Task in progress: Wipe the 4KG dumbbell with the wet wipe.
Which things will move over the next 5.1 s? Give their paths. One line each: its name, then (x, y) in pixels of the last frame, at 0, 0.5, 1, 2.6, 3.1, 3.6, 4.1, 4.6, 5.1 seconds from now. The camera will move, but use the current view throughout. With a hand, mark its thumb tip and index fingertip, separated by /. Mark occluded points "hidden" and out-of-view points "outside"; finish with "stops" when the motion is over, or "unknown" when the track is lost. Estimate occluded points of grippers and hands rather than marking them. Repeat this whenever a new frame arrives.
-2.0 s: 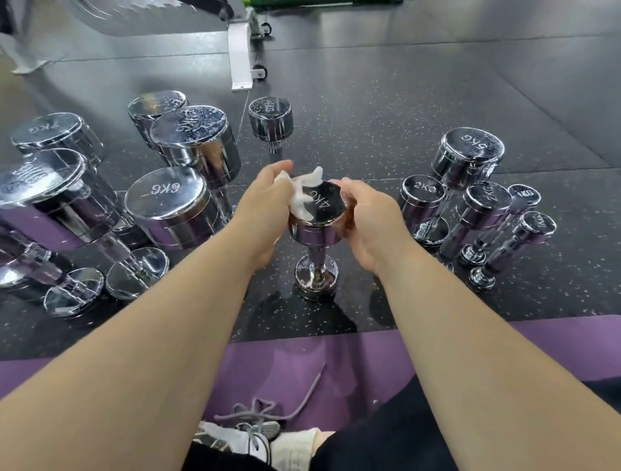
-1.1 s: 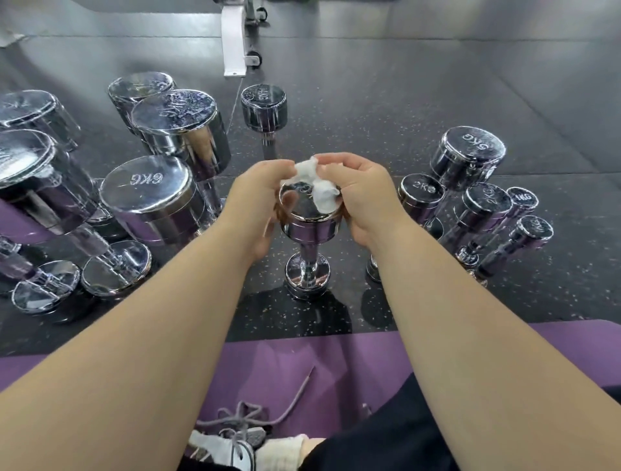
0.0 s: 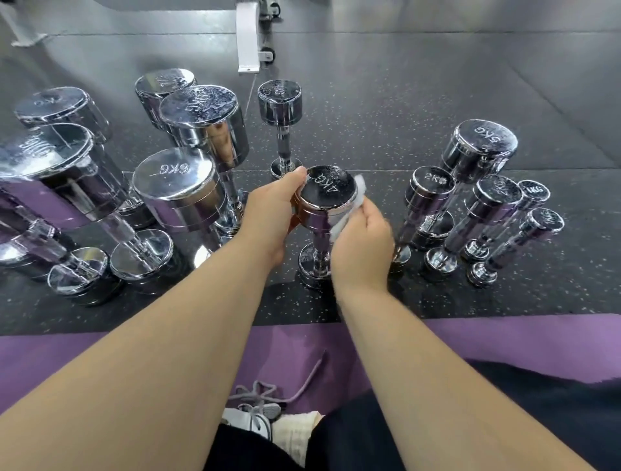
chrome 4KG dumbbell: (322, 225) (322, 227) (325, 210) (325, 225) (335, 224) (330, 224) (324, 223) stops
white wet wipe: (351, 205) (356, 201) (302, 230) (307, 182) (344, 192) (297, 196) (305, 236) (329, 230) (321, 234)
left hand: (307, 172)/(318, 182) (307, 172)/(313, 183) (290, 185)/(305, 192) (299, 177)/(309, 160) (333, 183)/(344, 165) (295, 187)/(305, 198) (308, 265)/(322, 231) (305, 238)/(315, 223) (303, 218)/(310, 222)
right hand: (360, 201)/(344, 184) (352, 207)/(362, 200) (294, 221)/(297, 220) (351, 191)/(332, 189) (380, 194)/(347, 183) unknown

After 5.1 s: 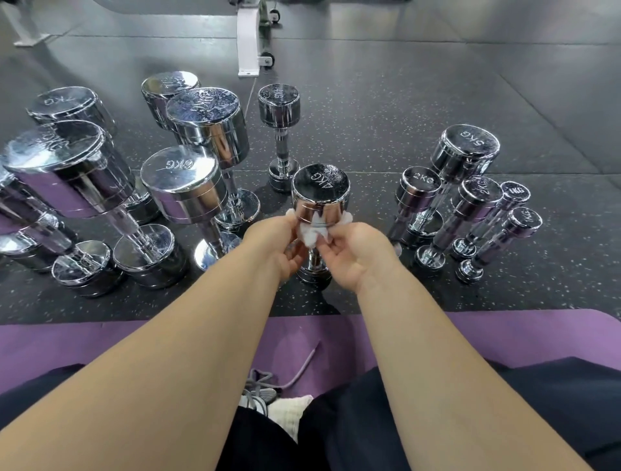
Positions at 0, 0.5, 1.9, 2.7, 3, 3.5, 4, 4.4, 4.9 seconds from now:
white wet wipe: (316, 228) (351, 199) (347, 215) (324, 219) (323, 225) (321, 237) (316, 234) stops
left hand: (300, 213)/(306, 217) (292, 210)/(298, 200) (319, 223)/(313, 199) (338, 191)/(340, 192) (338, 207)/(338, 206) (318, 247)/(313, 241) (311, 227)/(313, 230) (310, 212)/(312, 215) (302, 241)/(314, 233)
right hand: (326, 238)/(320, 216) (353, 197)/(345, 187) (340, 223)/(344, 209) (314, 239)/(305, 230) (309, 249)/(304, 232) (313, 248)/(306, 234) (310, 235)/(307, 227) (318, 236)/(315, 217) (317, 254)/(310, 237)

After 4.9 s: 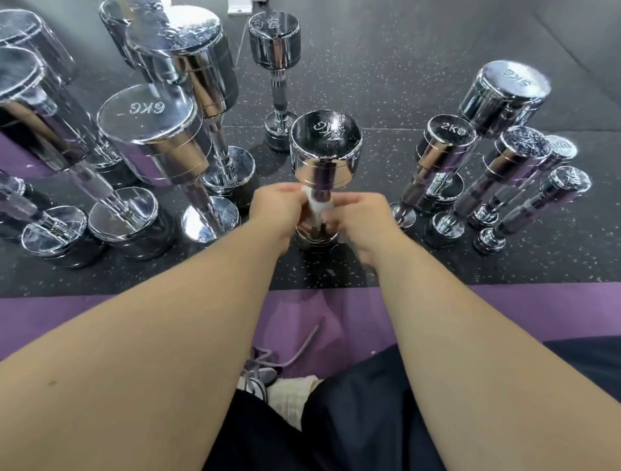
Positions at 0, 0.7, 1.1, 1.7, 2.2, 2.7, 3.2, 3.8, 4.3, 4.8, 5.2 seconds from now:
chrome 4KG dumbbell: (323, 183) (322, 182) (321, 181) (322, 183) (322, 182) (323, 183) (322, 181) (317, 179) (334, 213) (313, 207) (337, 189)
white wet wipe: (317, 203) (321, 221) (317, 215) (316, 213) (315, 203) (317, 209) (318, 214) (319, 234) (317, 232) (284, 211) (310, 196)
left hand: (304, 207)/(317, 198) (301, 220)/(319, 217) (307, 205)/(319, 204) (314, 220)/(314, 215) (320, 210)/(326, 196) (323, 195)/(330, 175) (321, 220)/(319, 221) (338, 261)/(324, 226) (319, 263)/(299, 239) (271, 211)/(283, 219) (299, 197)/(307, 209)
right hand: (321, 222)/(313, 203) (325, 227)/(324, 229) (328, 220)/(321, 212) (315, 220)/(321, 219) (318, 210)/(313, 188) (327, 192)/(324, 174) (317, 222)/(315, 216) (301, 178)/(306, 192) (320, 202)/(321, 207) (304, 219)/(295, 226) (335, 207)/(330, 206)

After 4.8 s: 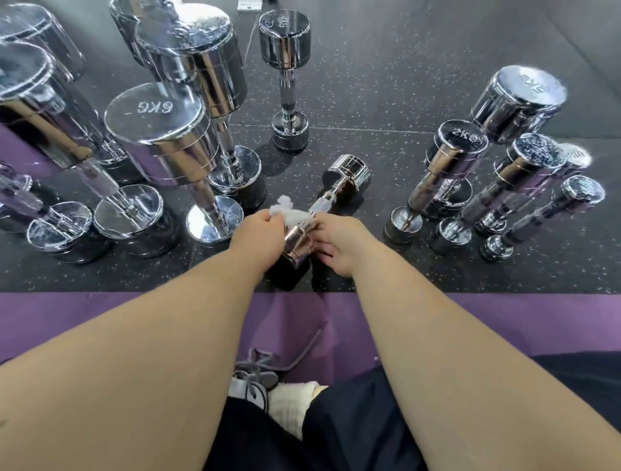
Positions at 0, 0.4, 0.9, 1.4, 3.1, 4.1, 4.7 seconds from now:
chrome 4KG dumbbell: (318, 209) (343, 192) (354, 198) (360, 198) (346, 198) (349, 186) (345, 184)
white wet wipe: (289, 213) (316, 198) (351, 230) (351, 232) (319, 227) (328, 195) (325, 189)
left hand: (277, 212)/(288, 220) (305, 199)/(312, 212) (336, 218)/(345, 213) (342, 215)/(326, 236) (303, 217)/(323, 207) (332, 243)/(304, 215) (337, 228)/(313, 198)
right hand: (309, 220)/(299, 228) (341, 210)/(336, 209) (358, 214)/(351, 210) (375, 205)/(355, 213) (353, 224)/(348, 203) (339, 212)/(348, 218) (340, 202)/(330, 219)

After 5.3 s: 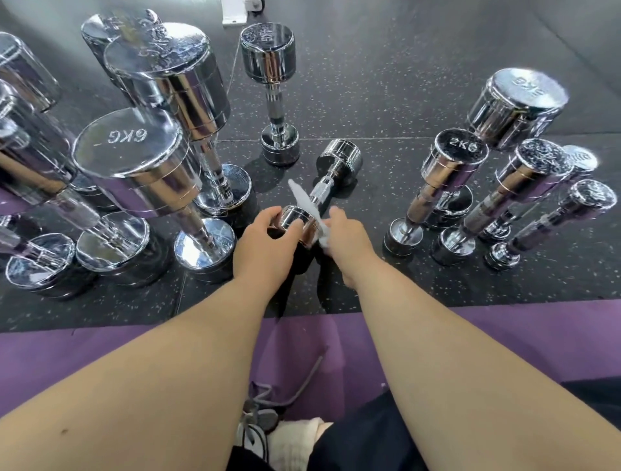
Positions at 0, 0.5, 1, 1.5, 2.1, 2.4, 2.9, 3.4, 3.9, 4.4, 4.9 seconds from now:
chrome 4KG dumbbell: (319, 194) (328, 195) (336, 204) (319, 187) (319, 186) (318, 188) (315, 187) (317, 185) (314, 194) (315, 183) (318, 188)
white wet wipe: (309, 207) (319, 210) (314, 168) (307, 110) (309, 101) (296, 127) (299, 120) (318, 121) (278, 122) (308, 125) (348, 131)
left hand: (297, 220)/(281, 206) (332, 258)/(308, 218) (332, 153)/(321, 207) (302, 112)/(321, 158) (286, 142)/(323, 145) (265, 129)/(306, 136) (281, 139)/(298, 135) (269, 134)/(295, 127) (267, 131)/(296, 129) (258, 108)/(301, 122) (320, 115)/(341, 105)
right hand: (326, 207)/(313, 228) (334, 247)/(318, 239) (360, 173)/(371, 173) (331, 130)/(315, 110) (328, 131)/(322, 103) (320, 154)/(313, 158) (324, 127)/(317, 146) (359, 129)/(320, 117) (310, 139)/(283, 134) (334, 122)/(317, 126) (334, 131)/(350, 57)

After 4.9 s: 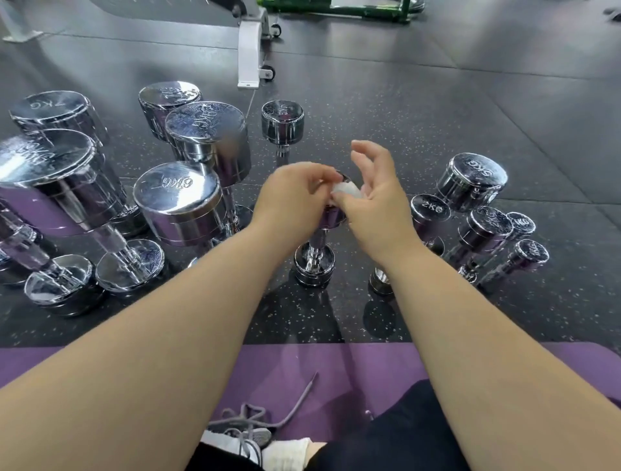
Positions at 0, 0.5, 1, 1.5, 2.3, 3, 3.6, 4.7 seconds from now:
chrome 4KG dumbbell: (319, 231) (319, 236) (321, 236) (327, 246) (325, 215) (332, 213) (322, 226) (319, 227)
white wet wipe: (345, 190) (352, 201) (353, 200) (360, 194) (289, 196) (295, 193) (328, 170) (310, 177)
left hand: (325, 177)/(340, 171) (336, 170)/(325, 180) (323, 176)/(323, 182) (336, 183)/(351, 172) (298, 189)/(305, 190) (311, 206)/(304, 196) (316, 186)/(318, 179) (290, 205)/(305, 177)
right hand: (335, 190)/(349, 141) (375, 184)/(333, 192) (385, 182)/(340, 183) (386, 178)/(334, 180) (372, 179)/(330, 180) (361, 180)/(331, 177) (319, 176)/(306, 158) (318, 168)/(305, 172)

